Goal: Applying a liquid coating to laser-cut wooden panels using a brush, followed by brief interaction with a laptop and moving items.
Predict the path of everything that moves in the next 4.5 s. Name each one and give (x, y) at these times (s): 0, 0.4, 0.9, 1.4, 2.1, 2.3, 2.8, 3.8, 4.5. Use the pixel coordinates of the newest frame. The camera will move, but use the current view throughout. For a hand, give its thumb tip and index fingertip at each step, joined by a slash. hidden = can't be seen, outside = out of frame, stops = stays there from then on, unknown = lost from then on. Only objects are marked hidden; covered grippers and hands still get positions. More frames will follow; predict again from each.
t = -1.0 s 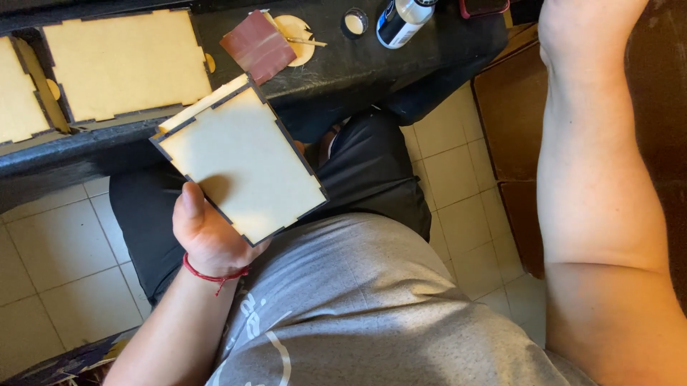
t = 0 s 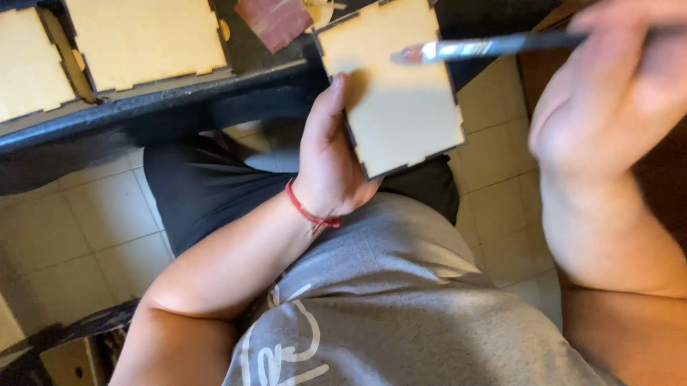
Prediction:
small laser-cut wooden box: (391, 86) (363, 164) (355, 150) (351, 145) (362, 142) (350, 138) (351, 134) (300, 116) (284, 128)
black-handled paintbrush: (542, 41) (474, 225) (495, 254) (484, 221) (437, 215) (420, 235) (474, 178) (561, 148) (422, 86)
left hand: (341, 81)/(387, 70) (322, 163)/(365, 133) (327, 166)/(341, 137) (326, 162)/(336, 131) (346, 180)/(342, 130) (341, 170)/(336, 131) (330, 174)/(326, 123) (271, 153)/(276, 112) (252, 175)/(253, 128)
right hand: (632, 28)/(587, 37) (458, 226)/(460, 215) (482, 263)/(484, 248) (477, 207)/(470, 210) (425, 221)/(431, 209) (405, 241)/(407, 229) (479, 177)/(482, 166) (602, 162)/(581, 141) (407, 92)/(413, 90)

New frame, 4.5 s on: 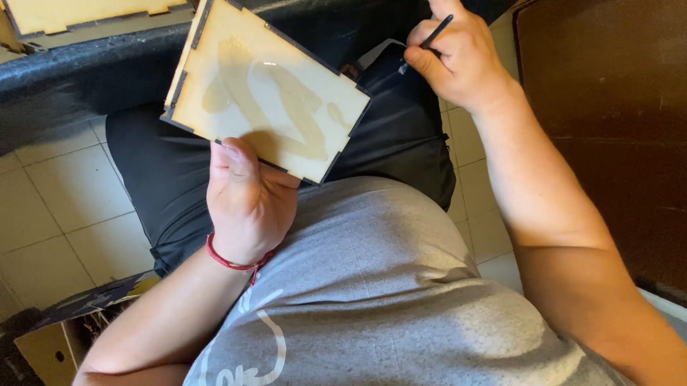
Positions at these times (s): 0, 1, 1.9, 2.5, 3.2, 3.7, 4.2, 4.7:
small laser-cut wooden box: (266, 91) (292, 90) (264, 90) (271, 86) (271, 89) (279, 81) (268, 77) (281, 77)
black-handled paintbrush: (423, 45) (467, 168) (492, 171) (516, 173) (488, 215) (528, 185) (491, 216) (533, 172)
left hand: (231, 145)/(230, 91) (244, 132)/(263, 71) (218, 157)/(218, 61) (214, 141)/(222, 50) (220, 130)/(231, 58) (232, 131)/(240, 41) (232, 133)/(246, 41) (243, 143)/(266, 60)
right hand: (407, 51)/(412, 51) (424, 168)/(456, 158) unknown

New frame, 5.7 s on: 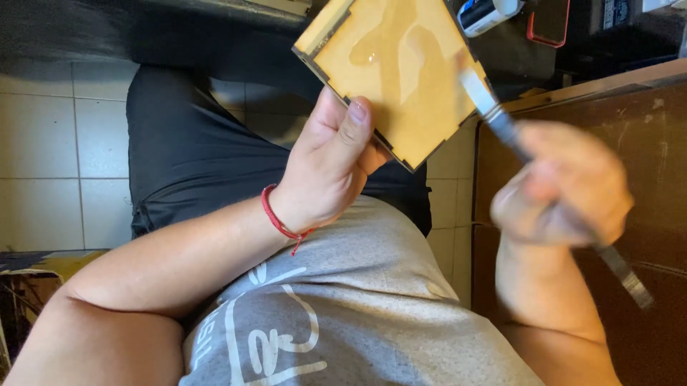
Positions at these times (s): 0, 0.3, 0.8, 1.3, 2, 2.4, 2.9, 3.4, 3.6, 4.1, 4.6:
small laser-cut wooden box: (395, 71) (393, 69) (397, 68) (406, 77) (408, 76) (403, 76) (403, 72) (412, 83) (415, 86) (421, 92) (429, 101)
black-handled paintbrush: (547, 177) (546, 168) (482, 217) (547, 184) (542, 184) (544, 184) (492, 206) (507, 197) (509, 207) (541, 190) (582, 198)
left hand: (361, 103)/(379, 53) (363, 110)/(379, 56) (356, 111)/(380, 56) (351, 112)/(383, 67) (354, 118)/(385, 69) (347, 116)/(381, 70) (351, 125)/(388, 73) (363, 135)/(398, 86) (368, 138)/(402, 100) (366, 139)/(402, 88) (368, 141)/(406, 91)
right hand: (522, 194)/(532, 175) (526, 186)/(533, 172) (473, 225)/(484, 209) (520, 201)/(528, 185) (522, 197)/(528, 178) (524, 195)/(531, 176) (482, 213)/(495, 195) (492, 202)/(504, 176) (500, 206)/(513, 185) (533, 191)/(542, 171) (541, 210)/(557, 193)

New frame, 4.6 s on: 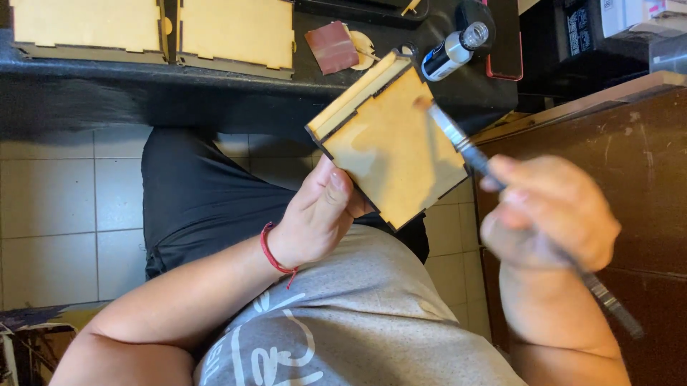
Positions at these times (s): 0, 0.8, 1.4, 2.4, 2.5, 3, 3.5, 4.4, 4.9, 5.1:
small laser-cut wooden box: (391, 139) (404, 137) (405, 132) (396, 124) (400, 124) (394, 119) (396, 116) (393, 124) (391, 123) (389, 119)
black-handled paintbrush: (521, 209) (482, 254) (495, 223) (489, 252) (486, 246) (488, 252) (478, 234) (496, 227) (532, 179) (477, 254)
left hand: (342, 176)/(374, 132) (358, 179)/(389, 133) (364, 174)/(397, 135) (347, 155)/(381, 113) (349, 155)/(382, 115) (340, 154)/(371, 113) (342, 154)/(374, 112) (342, 164)/(372, 116) (341, 163)/(371, 121) (341, 164)/(366, 118)
right hand: (489, 222)/(501, 206) (468, 253)/(477, 233) (476, 238)/(482, 215) (467, 263)/(477, 236) (468, 254)/(475, 230) (473, 250)/(478, 230) (467, 238)/(479, 218) (488, 215)/(483, 202) (524, 194)/(509, 190) (473, 251)/(478, 235)

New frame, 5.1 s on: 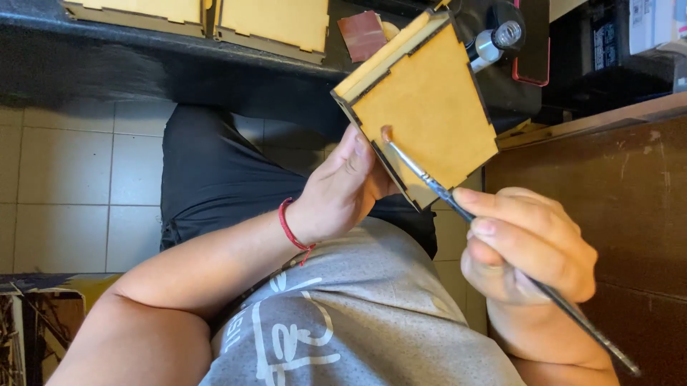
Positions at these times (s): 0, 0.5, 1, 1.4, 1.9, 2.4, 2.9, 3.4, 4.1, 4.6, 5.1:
small laser-cut wooden box: (419, 108) (423, 112) (432, 112) (428, 107) (423, 108) (421, 114) (443, 109) (436, 113) (442, 107) (439, 91) (448, 108)
black-handled paintbrush: (499, 242) (536, 233) (542, 226) (556, 227) (513, 272) (585, 201) (526, 239) (521, 242) (609, 208) (577, 244) (599, 197)
left hand: (367, 148)/(395, 106) (372, 148)/(401, 115) (376, 141)/(403, 117) (371, 143)/(401, 105) (366, 144)/(396, 109) (366, 137)/(396, 102) (362, 115)/(419, 95) (365, 114)/(414, 93) (404, 131)/(409, 79) (424, 117)/(418, 75) (387, 126)/(409, 77)
right hand: (496, 238)/(501, 224) (525, 233)/(535, 220) (532, 237)/(541, 217) (534, 229)/(549, 214) (506, 262)/(514, 255) (571, 227)/(577, 218) (536, 253)/(543, 234) (516, 249)/(514, 230) (652, 252)/(625, 217) (602, 287)/(610, 259) (638, 228)/(625, 203)

